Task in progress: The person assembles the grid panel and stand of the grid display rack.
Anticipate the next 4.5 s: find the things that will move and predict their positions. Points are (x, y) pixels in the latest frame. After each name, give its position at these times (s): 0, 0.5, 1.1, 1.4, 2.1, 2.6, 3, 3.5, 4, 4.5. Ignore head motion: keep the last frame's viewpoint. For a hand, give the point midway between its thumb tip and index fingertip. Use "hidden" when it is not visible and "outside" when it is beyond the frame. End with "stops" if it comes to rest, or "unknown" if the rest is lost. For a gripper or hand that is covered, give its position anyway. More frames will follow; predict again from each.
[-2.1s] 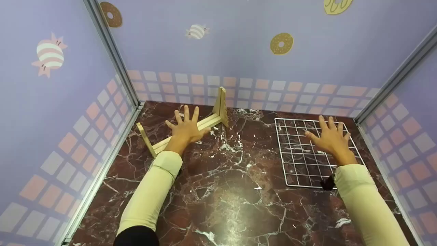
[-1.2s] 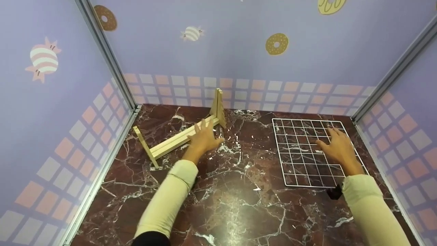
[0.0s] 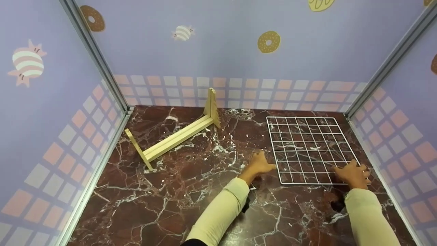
white wire grid panel: (311, 148) (311, 148) (310, 147) (310, 147) (306, 146) (303, 145) (302, 135) (298, 124) (303, 115) (304, 114)
left hand: (267, 156) (273, 164) (278, 166) (279, 167) (272, 165) (264, 163) (258, 156) (249, 145) (246, 133) (248, 135)
right hand: (341, 161) (342, 165) (349, 168) (349, 168) (347, 165) (342, 164) (339, 157) (332, 144) (332, 139) (332, 137)

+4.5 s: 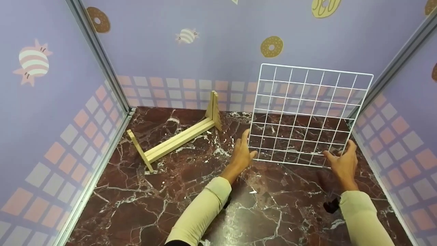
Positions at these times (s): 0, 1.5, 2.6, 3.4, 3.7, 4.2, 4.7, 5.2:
white wire grid panel: (306, 118) (297, 118) (294, 113) (298, 115) (301, 117) (307, 119) stops
left hand: (250, 138) (242, 130) (240, 127) (241, 128) (243, 128) stops
right hand: (332, 142) (325, 142) (330, 135) (308, 123) (304, 120) stops

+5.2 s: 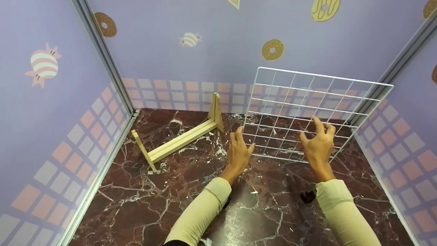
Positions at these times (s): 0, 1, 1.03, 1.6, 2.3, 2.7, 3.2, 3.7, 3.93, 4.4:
wooden rack stand: (183, 141) (183, 141) (183, 141) (183, 141) (183, 140) (183, 140) (186, 140) (193, 142) (197, 143) (204, 144)
left hand: (246, 132) (190, 125) (188, 125) (144, 125) (134, 131) (134, 131) (138, 131) (144, 129) (148, 129) (155, 128)

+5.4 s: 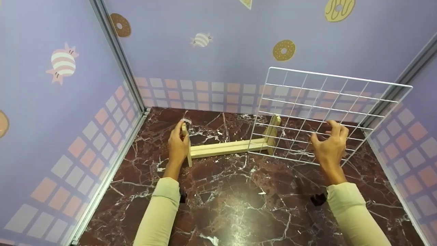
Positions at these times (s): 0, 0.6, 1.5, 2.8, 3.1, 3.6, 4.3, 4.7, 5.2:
white wire grid panel: hidden (316, 120) (318, 120) (325, 111) (325, 101) (323, 90) (309, 84) (305, 84) (302, 85)
wooden rack stand: hidden (236, 150) (252, 157) (266, 160) stops

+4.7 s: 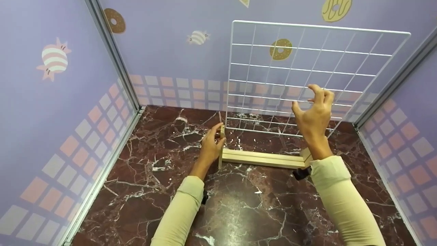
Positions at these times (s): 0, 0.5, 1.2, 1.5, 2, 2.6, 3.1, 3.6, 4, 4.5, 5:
white wire grid panel: (302, 84) (299, 84) (295, 95) (294, 98) (293, 100) stops
left hand: (221, 128) (221, 128) (221, 128) (221, 128) (222, 123) (226, 88) (235, 82) stops
right hand: (300, 92) (296, 92) (294, 99) (292, 101) (292, 103) (291, 102) (291, 103) (291, 103) (298, 103) (327, 97) (343, 91)

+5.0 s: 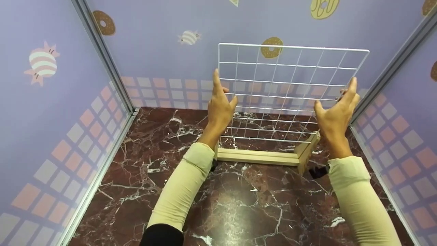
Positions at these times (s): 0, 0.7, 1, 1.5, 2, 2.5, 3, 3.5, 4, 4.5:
white wire grid panel: (281, 97) (280, 101) (279, 103) (279, 108) (279, 111) (280, 113) (277, 117) (274, 121) (272, 124) (273, 125)
left hand: (224, 81) (224, 83) (223, 86) (223, 90) (224, 92) (225, 93) (225, 100) (222, 105) (222, 109) (223, 109)
right hand: (332, 87) (331, 90) (329, 92) (326, 97) (326, 100) (326, 103) (321, 108) (318, 113) (315, 115) (315, 117)

